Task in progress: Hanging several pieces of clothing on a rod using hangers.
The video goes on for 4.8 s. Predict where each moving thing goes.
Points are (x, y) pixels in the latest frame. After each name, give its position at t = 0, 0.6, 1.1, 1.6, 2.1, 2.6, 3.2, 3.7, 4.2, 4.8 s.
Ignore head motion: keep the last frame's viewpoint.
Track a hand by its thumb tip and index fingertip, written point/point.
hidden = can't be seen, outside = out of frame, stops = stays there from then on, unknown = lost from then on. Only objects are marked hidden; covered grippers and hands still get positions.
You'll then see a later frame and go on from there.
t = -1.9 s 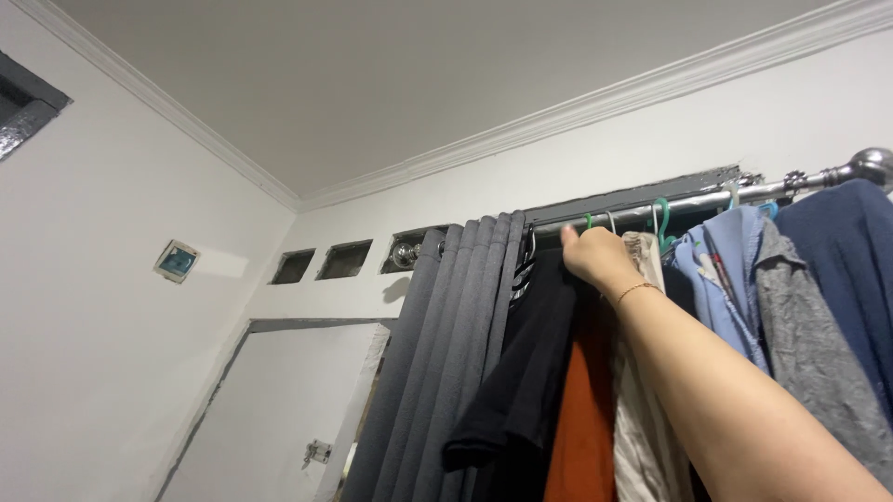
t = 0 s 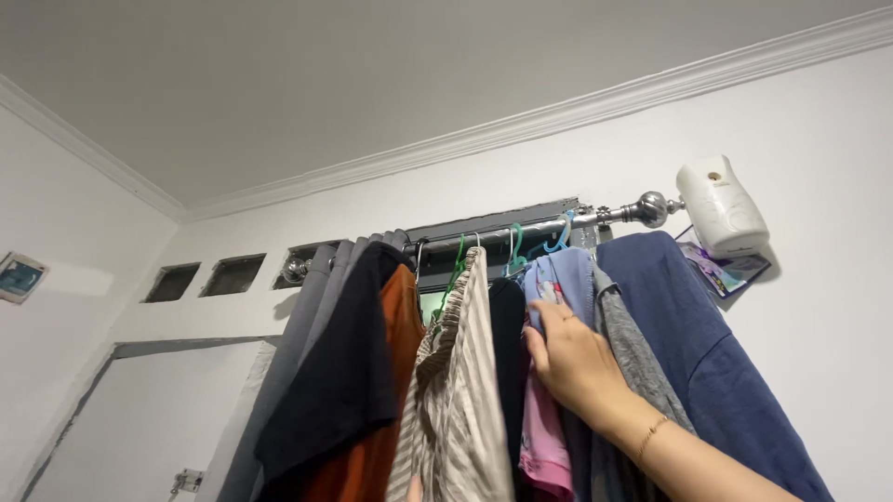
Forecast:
black pants: (508, 370) (480, 394) (541, 394) outside hidden hidden hidden hidden hidden hidden
white wire hanger: (479, 241) (489, 287) (566, 261) outside hidden hidden hidden hidden hidden hidden
beige striped pants: hidden hidden (436, 389) outside stops
right hand: (526, 332)/(529, 311) (505, 295)/(517, 290) (579, 259)/(595, 267) outside/(887, 390) outside unknown

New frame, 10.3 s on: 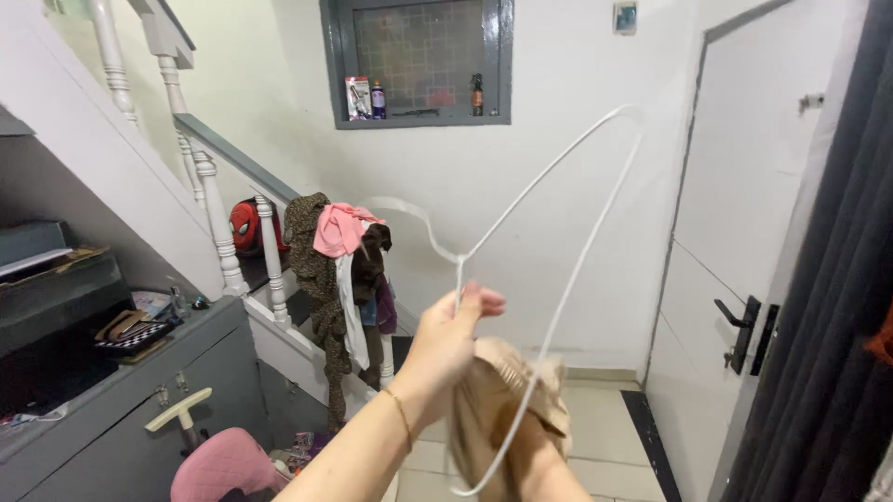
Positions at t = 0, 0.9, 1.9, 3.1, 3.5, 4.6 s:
white wire hanger: (495, 279) (575, 349) (559, 478) (225, 495) (363, 434) (526, 392)
beige pants: (502, 411) (554, 445) outside outside outside outside
left hand: (482, 291)/(501, 313) (530, 364)/(539, 392) outside (214, 487)/(231, 473) (359, 452)/(366, 473) (502, 412)/(525, 383)
right hand: (464, 477)/(449, 467) (548, 370)/(526, 369) (511, 451)/(521, 455) (596, 407)/(599, 341) (353, 452)/(377, 402) (558, 364)/(562, 398)

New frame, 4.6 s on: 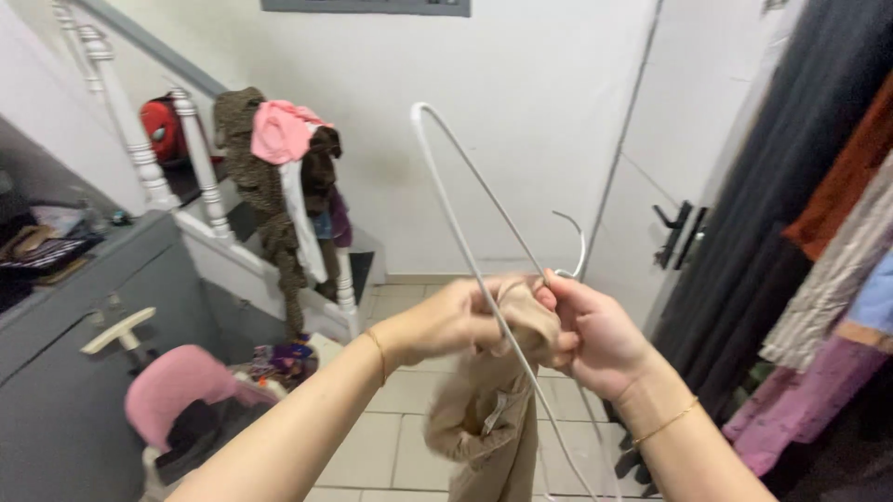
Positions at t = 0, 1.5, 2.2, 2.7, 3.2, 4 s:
white wire hanger: (523, 300) outside hidden hidden hidden hidden
beige pants: (491, 404) (884, 259) hidden hidden outside outside
left hand: (501, 319)/(522, 291) outside/(838, 147) outside outside outside outside
right hand: (554, 272)/(560, 303) outside unknown

